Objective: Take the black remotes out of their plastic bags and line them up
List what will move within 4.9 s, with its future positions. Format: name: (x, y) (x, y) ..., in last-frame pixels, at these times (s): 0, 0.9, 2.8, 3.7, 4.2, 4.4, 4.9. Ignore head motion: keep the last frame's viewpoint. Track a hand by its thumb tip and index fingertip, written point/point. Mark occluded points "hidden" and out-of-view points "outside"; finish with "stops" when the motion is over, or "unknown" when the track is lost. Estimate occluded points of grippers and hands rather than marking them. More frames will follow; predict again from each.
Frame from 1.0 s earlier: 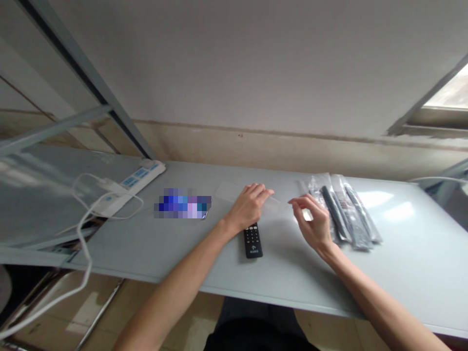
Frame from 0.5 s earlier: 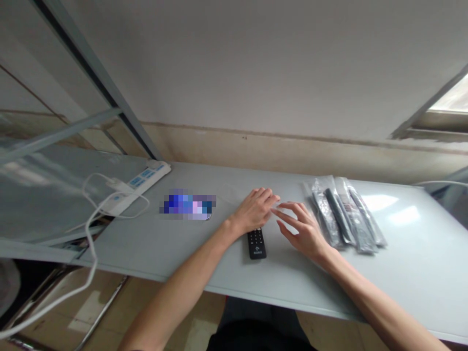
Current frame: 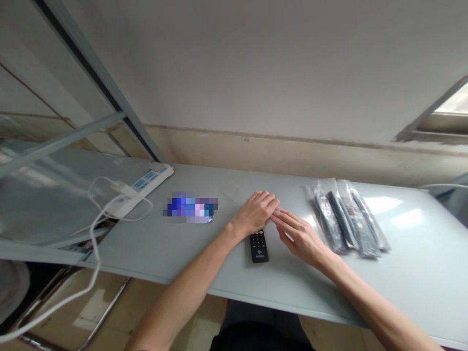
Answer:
black remote control: (258, 243) (258, 243) (305, 212) (295, 213) (278, 215) (289, 211) (278, 207)
clear plastic bag: (247, 199) (245, 200) (242, 200) (242, 203) (255, 201) (254, 211) (263, 207)
left hand: (274, 209)/(275, 210) (272, 218)/(276, 217) (269, 206)/(274, 206) (273, 211)/(275, 210) (280, 214)/(286, 213) (279, 214)/(291, 198) (265, 209)/(266, 206)
right hand: (279, 228)/(265, 217) (273, 235)/(263, 225) (326, 200)/(325, 206) (321, 203)/(317, 207) (287, 218)/(293, 211) (307, 203)/(318, 203) (305, 204)/(310, 207)

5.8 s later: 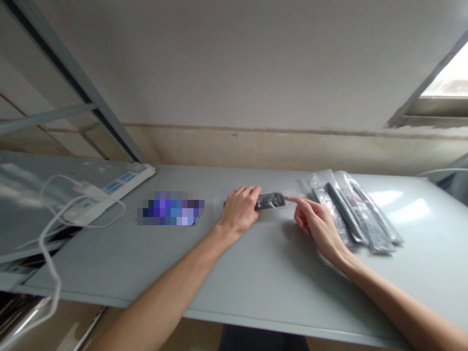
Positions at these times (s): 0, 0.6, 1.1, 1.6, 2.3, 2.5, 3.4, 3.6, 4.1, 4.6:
black remote control: (260, 203) (275, 202) (277, 214) (303, 223) (317, 236) (311, 204) stops
clear plastic bag: (256, 203) (275, 202) (278, 208) (304, 217) (315, 231) (309, 199) stops
black remote control: (377, 212) (377, 212) (377, 212) (385, 217) (393, 223) (397, 216) (283, 208) (278, 207) (261, 192) (262, 183)
clear plastic bag: (374, 209) (374, 209) (374, 209) (382, 213) (390, 217) (393, 210) (279, 200) (274, 201) (255, 188) (255, 180)
left hand: (254, 205)/(259, 200) (274, 219)/(273, 199) (276, 209)/(284, 205) (290, 232)/(303, 222) (299, 239)/(322, 234) (302, 242)/(321, 240) (268, 210)/(275, 214) (263, 193)/(260, 186) (243, 174)/(245, 175) (227, 173)/(234, 168)
right hand: (295, 197)/(288, 213) (313, 189)/(311, 196) (314, 185)/(323, 177) (328, 195)/(333, 173) (360, 204)/(373, 193) (378, 195)/(390, 188) (275, 195)/(274, 182) (272, 198)/(272, 185) (267, 202)/(269, 205) (291, 180)/(284, 189)

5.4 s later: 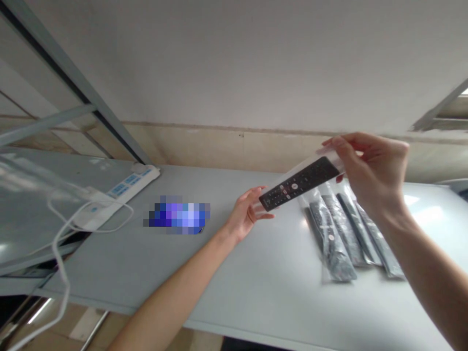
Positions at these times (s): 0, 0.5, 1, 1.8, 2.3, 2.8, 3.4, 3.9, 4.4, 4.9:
black remote control: (331, 239) (331, 239) (331, 239) (331, 239) (331, 239) (331, 239) (331, 239) (331, 239) (331, 239) (336, 254)
clear plastic bag: (330, 234) (330, 234) (330, 234) (330, 234) (330, 234) (330, 234) (330, 234) (330, 234) (330, 234) (334, 249)
black remote control: (299, 183) (280, 193) (275, 222) (258, 245) (246, 249) stops
clear plastic bag: (300, 180) (390, 145) (361, 158) (296, 186) (279, 193) (273, 203) (270, 201) stops
left hand: (262, 189)/(267, 189) (271, 195)/(270, 200) (291, 222)/(279, 196) (267, 222)/(267, 201) (265, 225)/(272, 202) (269, 226)/(270, 201) (266, 220)/(267, 199) (260, 215)/(263, 196) (263, 217)/(265, 193) (266, 219)/(263, 201)
right hand: (332, 141)/(324, 146) (464, 107)/(435, 110) unknown

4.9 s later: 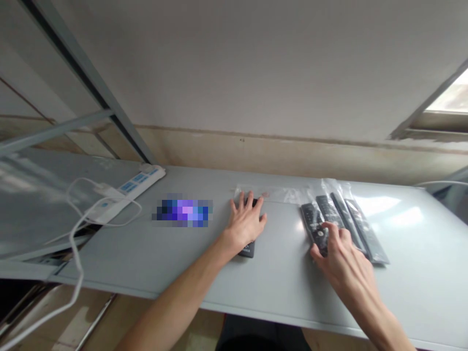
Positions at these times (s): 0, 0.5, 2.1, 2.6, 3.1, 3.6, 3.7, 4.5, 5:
black remote control: (319, 231) hidden (274, 187) (265, 196) (274, 217) (270, 228) (269, 233) (263, 229) (263, 229)
clear plastic bag: (317, 226) hidden (326, 146) (340, 164) (302, 182) (290, 195) (287, 195) (281, 190) (288, 197)
left hand: (264, 215)/(262, 199) (266, 217)/(261, 199) (275, 198)/(278, 195) (282, 202)/(270, 191) (285, 221)/(275, 184) (275, 216)/(279, 208) (274, 218)/(279, 214) (255, 178)/(245, 176) (264, 184)/(253, 171)

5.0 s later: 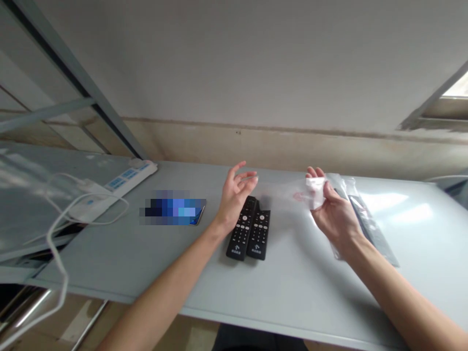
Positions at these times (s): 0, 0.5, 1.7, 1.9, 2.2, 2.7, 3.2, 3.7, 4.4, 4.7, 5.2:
black remote control: (259, 230) (259, 230) (259, 230) (259, 230) (259, 230) (259, 230) (259, 230) (259, 230) (257, 232) (255, 233) (251, 237)
clear plastic bag: (287, 193) (313, 197) (272, 188) (271, 186) (273, 183) (270, 183) (270, 188) stops
black remote control: (241, 228) (241, 228) (241, 228) (241, 228) (241, 228) (241, 228) (241, 228) (241, 228) (240, 229) (237, 231) (232, 238)
left hand: (260, 179)/(248, 164) (288, 215)/(284, 180) (244, 173)/(246, 184) (241, 172)/(243, 186) (241, 172)/(243, 177) (238, 178)/(231, 168) (238, 183)/(244, 174) (243, 193)/(252, 183) (244, 192)/(250, 203) (250, 196)/(255, 203) (259, 204)/(259, 209)
right hand: (324, 182)/(320, 170) (342, 181)/(345, 160) (305, 187)/(303, 188) (307, 184)/(301, 185) (308, 179)/(300, 185) (303, 189)/(310, 172) (296, 196)/(285, 182) (282, 207)/(273, 194) (267, 223)/(256, 216) (262, 226)/(251, 215) (256, 228)/(254, 223)

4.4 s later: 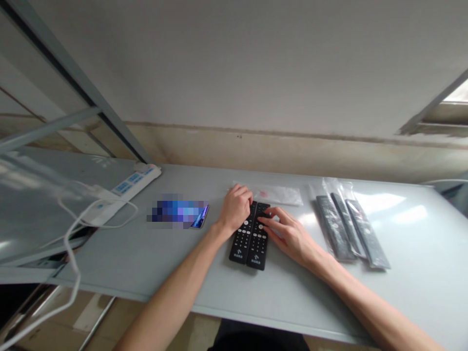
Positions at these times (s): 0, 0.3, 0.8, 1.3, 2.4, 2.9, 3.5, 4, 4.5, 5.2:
black remote control: (242, 235) (239, 237) (235, 242) stops
black remote control: (367, 234) (367, 234) (367, 234) (366, 230) (299, 197) (281, 205) (303, 184) (282, 193) (248, 178) (233, 172)
clear plastic bag: (365, 228) (365, 228) (365, 228) (363, 224) (292, 186) (272, 200) (294, 186) (319, 165) (318, 180) (284, 190)
left hand: (246, 197)/(252, 207) (251, 200)/(256, 207) (260, 208)/(260, 213) (262, 211)/(262, 219) (277, 204)/(276, 195) (267, 191)/(268, 189) (263, 194)/(264, 182) (273, 205)/(275, 201) (250, 181)/(247, 186) (235, 174)/(235, 178)
right hand: (267, 227)/(257, 221) (263, 230)/(253, 219) (257, 232)/(255, 227) (341, 211)/(347, 197) (301, 213)/(308, 186) (300, 204)/(296, 199) (339, 176)/(329, 177) (349, 131)/(340, 142) (353, 178)/(365, 170) (305, 188)/(318, 187)

